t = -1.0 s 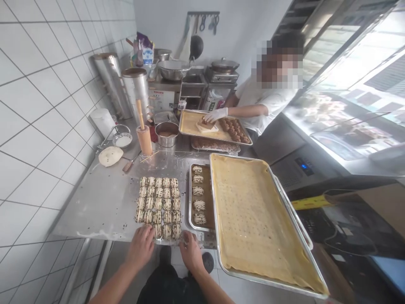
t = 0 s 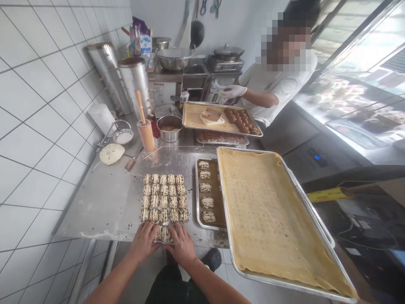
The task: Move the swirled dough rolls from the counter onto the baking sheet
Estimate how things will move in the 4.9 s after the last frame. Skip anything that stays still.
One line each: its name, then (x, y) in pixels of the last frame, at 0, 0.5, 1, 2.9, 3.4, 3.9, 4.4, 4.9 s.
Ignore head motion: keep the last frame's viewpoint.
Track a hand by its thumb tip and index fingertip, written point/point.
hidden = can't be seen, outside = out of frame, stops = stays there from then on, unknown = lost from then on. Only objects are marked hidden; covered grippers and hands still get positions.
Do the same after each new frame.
row of swirled dough rolls: (163, 234) (168, 244) (283, 273) hidden hidden hidden (282, 266) (282, 266)
row of swirled dough rolls: (165, 215) (165, 215) (165, 215) hidden hidden hidden (159, 226) (234, 234)
left hand: (160, 243)/(158, 226) (171, 250)/(173, 235) (305, 292)/(299, 268) unknown
right hand: (169, 247)/(170, 225) (178, 258)/(176, 237) (318, 296)/(301, 269) unknown

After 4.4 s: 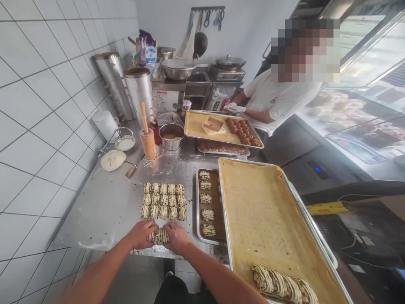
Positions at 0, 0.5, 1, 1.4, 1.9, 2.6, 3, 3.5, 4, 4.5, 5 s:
row of swirled dough rolls: (159, 236) (236, 251) (282, 260) (277, 255) stops
row of swirled dough rolls: (164, 213) (164, 213) (164, 213) (164, 213) (166, 211) (164, 214) (163, 226) (168, 225) (269, 235) (268, 228) (268, 228)
left hand: (153, 243)/(159, 228) (231, 258)/(236, 244) (276, 269)/(278, 248) (239, 258)/(237, 242) (179, 218)/(184, 208) (152, 212)/(159, 203) (151, 230)/(159, 213) (164, 231)/(168, 219) (271, 240)/(270, 227) (246, 234)/(246, 221) (180, 203)/(184, 194)
right hand: (166, 246)/(165, 228) (256, 268)/(248, 245) (323, 287)/(305, 254) (299, 268)/(292, 251) (188, 220)/(190, 209) (169, 223)/(170, 206) (173, 238)/(170, 215) (176, 234)/(174, 218) (288, 247)/(280, 228) (297, 242)/(293, 227) (187, 207)/(187, 196)

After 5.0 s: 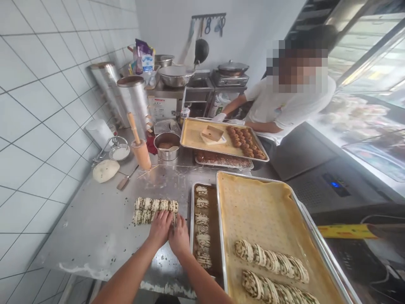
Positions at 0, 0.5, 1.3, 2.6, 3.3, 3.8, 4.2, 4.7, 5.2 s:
row of swirled dough rolls: (278, 292) (278, 292) (278, 292) (278, 292) (278, 292) (278, 292) (278, 292) (278, 292) outside
row of swirled dough rolls: (155, 218) (157, 220) (153, 231) (258, 233) stops
row of swirled dough rolls: (156, 204) (156, 204) (156, 204) (156, 204) (153, 205) (169, 212) (254, 210) (267, 214) (259, 211)
left hand: (168, 224)/(173, 214) (142, 222)/(148, 208) (147, 239)/(153, 225) (174, 221)/(172, 209) (151, 209)/(152, 195) (166, 211)/(170, 204) (257, 215)/(258, 204) (266, 218)/(269, 204) outside
right hand: (175, 230)/(177, 216) (164, 232)/(167, 215) (158, 243)/(158, 226) (214, 241)/(210, 226) (158, 214)/(160, 198) (176, 220)/(180, 205) (271, 221)/(269, 205) (327, 250)/(321, 230) outside

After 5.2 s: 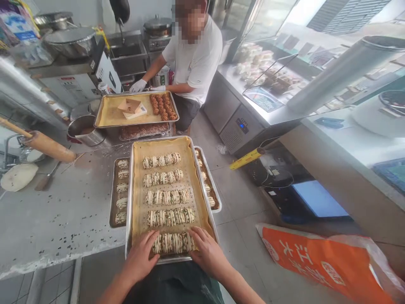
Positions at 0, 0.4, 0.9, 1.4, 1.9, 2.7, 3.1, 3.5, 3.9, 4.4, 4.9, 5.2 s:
left hand: (155, 253)/(159, 233) (148, 255)/(154, 241) (138, 259)/(146, 240) (164, 255)/(169, 238) (157, 248)/(161, 234) (140, 229)/(144, 216) (159, 229)/(165, 213) (162, 229)/(167, 210) (170, 229)/(173, 213) (150, 206)/(154, 194) (143, 207)/(147, 191) (158, 206)/(164, 193)
right hand: (196, 252)/(188, 233) (191, 254)/(182, 239) (209, 249)/(200, 242) (176, 257)/(170, 239) (184, 257)/(177, 239) (196, 222)/(193, 211) (182, 226)/(177, 213) (189, 227)/(182, 210) (197, 216)/(195, 202) (185, 204)/(181, 190) (190, 203)/(186, 188) (177, 206)/(173, 192)

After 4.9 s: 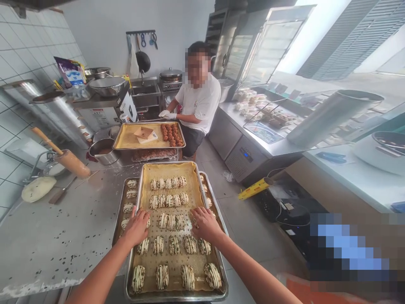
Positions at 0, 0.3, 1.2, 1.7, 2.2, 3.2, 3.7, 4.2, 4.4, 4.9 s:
left hand: (147, 229)/(152, 213) (162, 230)/(168, 215) (165, 228)/(168, 211) (158, 230)/(163, 216) (154, 208)/(157, 197) (157, 206)/(160, 193) (164, 206)/(164, 192) (159, 206)/(164, 196) (168, 209)/(173, 193) (172, 201)/(174, 187)
right hand: (194, 229)/(190, 212) (180, 231)/(176, 215) (201, 228)/(200, 213) (200, 227)/(198, 215) (184, 205)/(180, 194) (195, 203)/(192, 187) (187, 206)/(185, 190) (183, 207)/(181, 196) (186, 207)/(181, 192) (193, 198)/(193, 186)

